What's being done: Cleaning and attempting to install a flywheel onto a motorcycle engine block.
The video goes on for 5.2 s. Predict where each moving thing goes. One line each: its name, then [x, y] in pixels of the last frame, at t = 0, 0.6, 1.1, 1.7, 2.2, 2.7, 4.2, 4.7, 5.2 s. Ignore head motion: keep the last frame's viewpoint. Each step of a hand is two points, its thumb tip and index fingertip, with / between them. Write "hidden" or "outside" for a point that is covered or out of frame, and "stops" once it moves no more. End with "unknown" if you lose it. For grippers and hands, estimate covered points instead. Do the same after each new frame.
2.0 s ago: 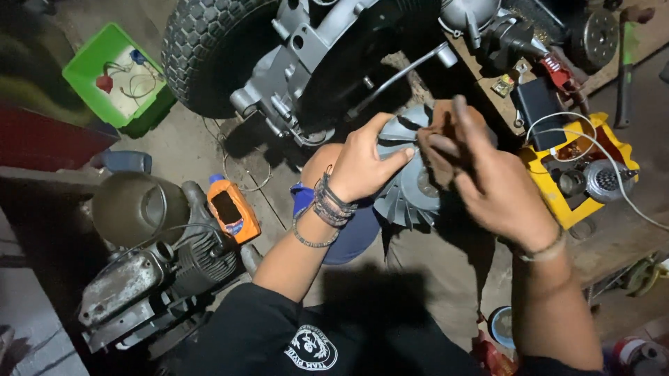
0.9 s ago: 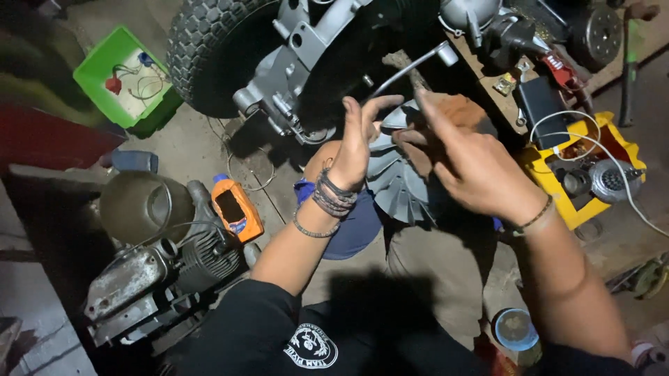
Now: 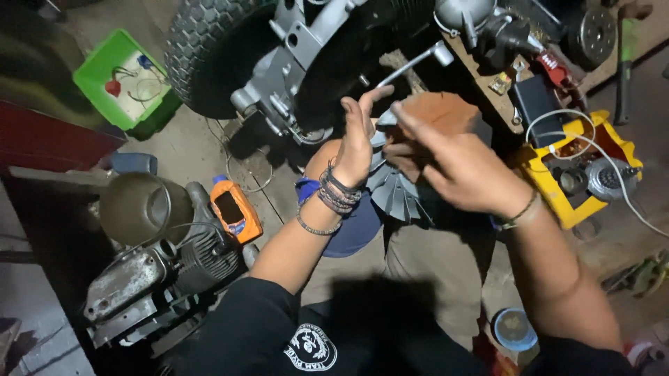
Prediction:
grey finned flywheel: [416, 169] [399, 184] [417, 171] [388, 186] [422, 167] [386, 186] [429, 154] [428, 152] [418, 154]
orange-brown rag: [434, 123] [436, 115] [430, 128] [435, 130] [424, 120] [433, 136] [498, 107] [504, 56] [496, 181]
left hand: [341, 106]/[391, 88] [337, 99]/[389, 83] [344, 103]/[389, 83] [343, 107]/[389, 84] [349, 100]/[389, 83] [351, 104]/[386, 83] [388, 102]/[403, 97] [406, 120]/[378, 68] [389, 108]/[377, 79]
right hand: [435, 165]/[401, 103] [410, 160]/[377, 92] [458, 163]/[424, 89] [417, 185]/[376, 126] [462, 146]/[443, 63] [420, 200]/[384, 137] [547, 87]/[531, 93] [570, 23]/[546, 32] [515, 169]/[505, 172]

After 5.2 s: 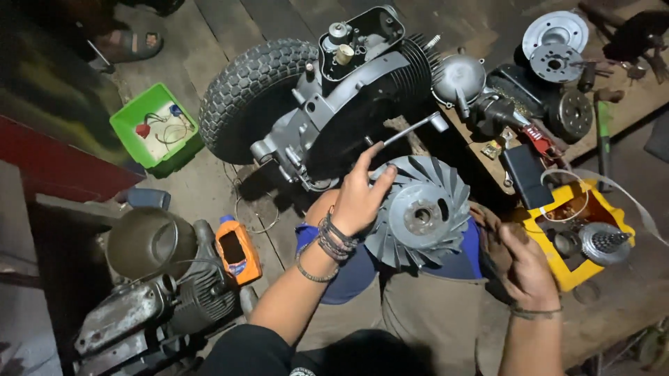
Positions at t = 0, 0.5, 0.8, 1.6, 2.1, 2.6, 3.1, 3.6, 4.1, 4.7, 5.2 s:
grey finned flywheel: [417, 213] [415, 205] [406, 203] [425, 214] [419, 211] [417, 209] [423, 214] [425, 215] stops
orange-brown rag: [491, 240] [431, 228] [433, 189] [455, 220] [445, 202] [445, 195] [451, 184] [462, 215] [479, 206] [506, 187] [475, 208]
left hand: [391, 172]/[381, 146] [366, 152]/[389, 154] [354, 152]/[385, 154] [373, 165]/[401, 161] [376, 167]/[399, 161] [376, 168]/[400, 162] [373, 169]/[400, 163] [374, 168]/[402, 162] [381, 166]/[399, 165] stops
right hand: [508, 230]/[499, 232] [398, 283]/[390, 244] [388, 231]/[396, 186] [412, 280]/[425, 230] [398, 272]/[410, 223] [394, 253]/[413, 208] [423, 238]/[436, 200] [425, 298]/[425, 260] [513, 226]/[505, 225] [539, 206]/[534, 205] [487, 211]/[473, 213]

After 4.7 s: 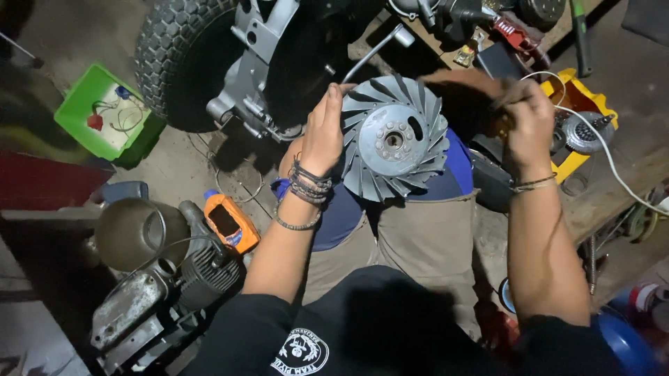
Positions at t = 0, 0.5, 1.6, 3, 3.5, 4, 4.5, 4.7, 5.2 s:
grey finned flywheel: [392, 138] [392, 137] [409, 145] stops
orange-brown rag: [476, 89] [444, 119] [469, 121] [460, 108] [458, 113] [458, 109] [453, 111] [453, 113] [469, 111]
left hand: [328, 90]/[358, 86] [332, 92]/[356, 88] [368, 88]/[371, 110] [371, 86]/[378, 105] [368, 86]/[374, 105] [365, 88]/[377, 105] stops
right hand: [512, 102]/[506, 103] [455, 119]/[443, 125] [462, 125]/[454, 106] [449, 105]/[448, 110] [457, 115]/[455, 125] [461, 107]/[450, 115] [449, 103]/[461, 124] [450, 109]/[456, 126] [477, 100]/[453, 105]

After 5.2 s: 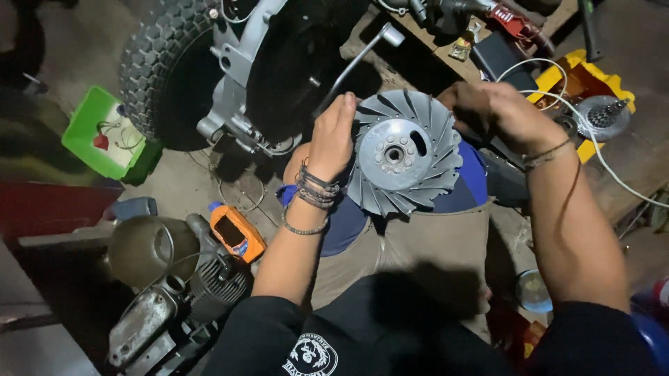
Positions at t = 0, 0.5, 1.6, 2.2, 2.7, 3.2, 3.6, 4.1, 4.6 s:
grey finned flywheel: [401, 153] [398, 154] [391, 159] [388, 162] [385, 164] [391, 166] [396, 160] stops
orange-brown rag: [462, 108] [422, 103] [425, 109] [384, 96] [378, 104] [400, 116] [452, 57] [421, 130] [431, 133]
left hand: [348, 100]/[360, 111] [349, 104]/[357, 112] [353, 109]/[360, 111] [347, 110]/[354, 112] [354, 114]/[354, 105] [355, 113]/[362, 115] [359, 110]/[366, 112] [362, 108]/[368, 112] [365, 112]/[365, 106]
right hand: [470, 97]/[446, 103] [428, 116]/[432, 106] [436, 125]/[430, 129] [381, 120]/[396, 106] [371, 132]/[384, 114] [425, 139]/[425, 139] [476, 49]/[456, 21] [406, 182]/[411, 128] [425, 185]/[426, 154]

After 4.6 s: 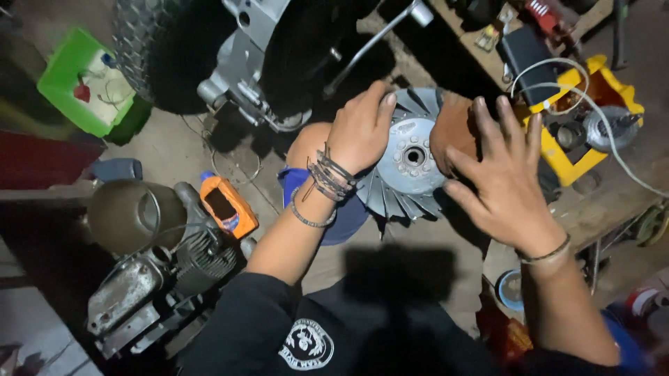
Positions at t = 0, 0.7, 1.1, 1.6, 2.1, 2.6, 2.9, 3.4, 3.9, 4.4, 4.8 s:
grey finned flywheel: [414, 156] [414, 160] [410, 164] [410, 164] [408, 158] [401, 159] [395, 168] [394, 170] [390, 169] [397, 164] [391, 170]
orange-brown rag: [456, 131] [433, 119] [413, 118] [417, 113] [425, 112] [426, 113] [419, 109] [422, 112] [408, 114] [412, 119] [414, 115]
left hand: [390, 101]/[388, 93] [376, 94]/[389, 93] [359, 83]/[396, 83] [373, 99]/[395, 92] [375, 90]/[395, 89] [381, 96]/[385, 86] [373, 91]/[381, 75] [375, 94]/[383, 72] [375, 98]/[382, 71] [369, 98]/[380, 74] [367, 95]/[380, 72]
right hand: [444, 184]/[446, 152] [431, 159]/[423, 130] [413, 165]/[401, 130] [410, 176]/[405, 131] [412, 176]/[427, 123] [395, 192]/[415, 128] [384, 190]/[385, 136] [384, 191]/[383, 150] [384, 174]/[389, 145] [365, 211]/[390, 185] [374, 191]/[392, 167]

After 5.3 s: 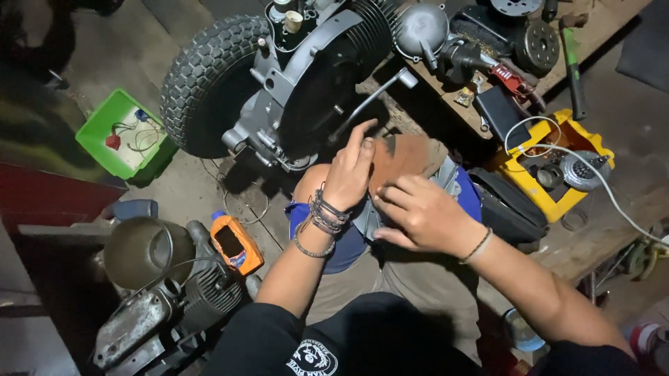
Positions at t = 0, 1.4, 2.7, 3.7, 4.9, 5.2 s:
grey finned flywheel: [395, 198] [407, 199] [399, 202] [416, 201] [426, 121] [411, 129]
orange-brown rag: [406, 159] [413, 164] [413, 155] [427, 155] hidden hidden
left hand: [368, 141]/[376, 120] [375, 141]/[383, 125] [375, 138]/[387, 120] [390, 211]/[416, 193] [376, 97]/[381, 104] [364, 111]/[372, 110]
right hand: [369, 233]/[377, 202] [410, 212]/[408, 199] [385, 236]/[384, 186] [429, 198]/[426, 176] [482, 102]/[463, 105] [477, 100]/[441, 97]

